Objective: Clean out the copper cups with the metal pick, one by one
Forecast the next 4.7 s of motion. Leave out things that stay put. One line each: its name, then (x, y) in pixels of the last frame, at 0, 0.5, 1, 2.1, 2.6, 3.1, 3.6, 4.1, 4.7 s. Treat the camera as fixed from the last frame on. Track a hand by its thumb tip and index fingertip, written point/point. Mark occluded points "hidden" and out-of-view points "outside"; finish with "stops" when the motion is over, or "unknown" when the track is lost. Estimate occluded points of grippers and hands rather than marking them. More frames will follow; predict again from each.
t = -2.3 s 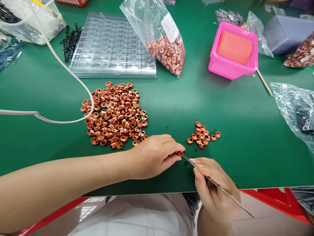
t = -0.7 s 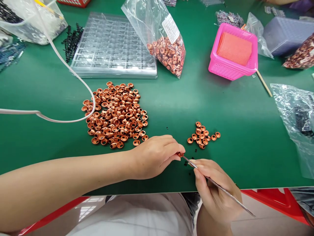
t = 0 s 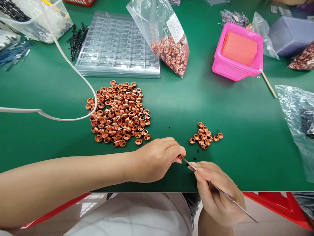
metal tweezers (pick): (220, 190) (230, 186) (235, 185) (243, 185) (235, 175) (234, 177) (236, 179) (235, 178) (233, 179)
small copper cup: (181, 157) (174, 151) hidden hidden hidden hidden hidden hidden hidden
small copper cup: (192, 141) (192, 141) (192, 141) (193, 142) (183, 146) stops
left hand: (180, 157)/(184, 159) (172, 151)/(175, 152) (179, 146)/(180, 140) (191, 144)/(191, 142) (180, 149)/(185, 149) (181, 149)/(188, 148) stops
right hand: (199, 176)/(199, 171) (207, 174)/(213, 173) (213, 174)/(221, 172) (224, 174)/(231, 173) (215, 165)/(218, 161) (213, 165)/(217, 162) (214, 166)/(219, 163) (214, 166)/(218, 163) (212, 166)/(215, 164)

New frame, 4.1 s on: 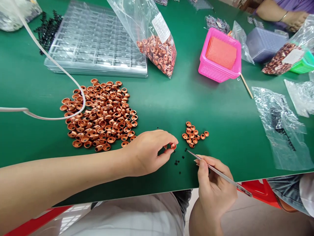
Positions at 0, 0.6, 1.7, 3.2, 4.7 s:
metal tweezers (pick): (219, 172) (217, 173) (210, 184) (208, 190) (211, 188)
small copper cup: (174, 146) (174, 146) (175, 153) stops
left hand: (171, 148)/(177, 147) (171, 149)/(176, 148) (172, 156)/(179, 155) (173, 156)/(177, 155) (175, 155)/(178, 156)
right hand: (201, 163)/(205, 160) (199, 164)/(202, 161) (192, 172)/(196, 170) (189, 173)/(191, 171) (191, 174)/(197, 171)

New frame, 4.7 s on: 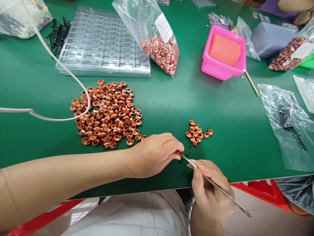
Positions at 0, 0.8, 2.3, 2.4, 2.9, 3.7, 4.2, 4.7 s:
metal tweezers (pick): (216, 186) (215, 185) (212, 188) (212, 187) (210, 191) (224, 184) (227, 185) (217, 169)
small copper cup: (188, 134) (188, 134) (188, 134) (188, 134) (188, 134) (188, 134) (187, 135) (170, 151)
left hand: (179, 153)/(182, 154) (179, 153)/(182, 153) (178, 154)/(180, 154) (178, 154)/(179, 155) (177, 153)/(180, 156) (175, 138)/(179, 133) (186, 137)/(188, 136) (168, 153)/(172, 154)
right hand: (196, 172)/(201, 169) (194, 171)/(198, 168) (193, 172)/(195, 169) (193, 172)/(195, 170) (191, 174)/(194, 171) (204, 173)/(211, 172) (207, 173)/(215, 173) (198, 165)/(201, 159)

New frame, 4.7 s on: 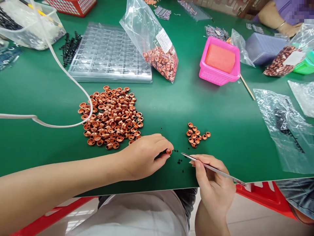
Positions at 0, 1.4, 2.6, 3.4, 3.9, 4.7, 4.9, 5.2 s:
metal tweezers (pick): (213, 169) (205, 181) (205, 183) (203, 192) (200, 192) (209, 185) (212, 184) (209, 185)
small copper cup: (169, 151) (173, 153) (173, 154) (173, 158) (172, 156) (175, 155) stops
left hand: (168, 153)/(171, 155) (171, 154)/(175, 153) (172, 154)/(176, 154) (171, 157)/(174, 159) (173, 156)/(174, 158) (175, 156)/(179, 156) stops
right hand: (196, 165)/(198, 159) (187, 171)/(189, 165) (187, 172)/(188, 167) (185, 177)/(185, 172) (184, 176)/(184, 171) (191, 173)/(194, 169) (194, 174)/(199, 170) (191, 174)/(194, 170)

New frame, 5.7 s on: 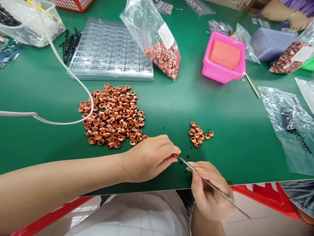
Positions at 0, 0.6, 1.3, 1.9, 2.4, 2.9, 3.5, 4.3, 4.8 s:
metal tweezers (pick): (214, 187) (211, 186) (209, 187) (236, 183) (239, 185) (225, 179) (219, 181) stops
small copper cup: (194, 140) (194, 140) (194, 140) (194, 140) (192, 139) (174, 151) (176, 150) stops
left hand: (175, 157)/(180, 155) (176, 157)/(181, 156) (172, 156)/(174, 157) (172, 142)/(178, 139) (191, 140)/(189, 143) (173, 154)/(178, 152) (175, 152)/(180, 150) stops
right hand: (194, 174)/(198, 172) (191, 174)/(194, 170) (191, 176)/(192, 173) (217, 171)/(223, 171) (220, 172)/(226, 173) (208, 171)/(211, 169) (201, 175)/(203, 172) (200, 173)/(203, 170) (199, 174)/(202, 170)

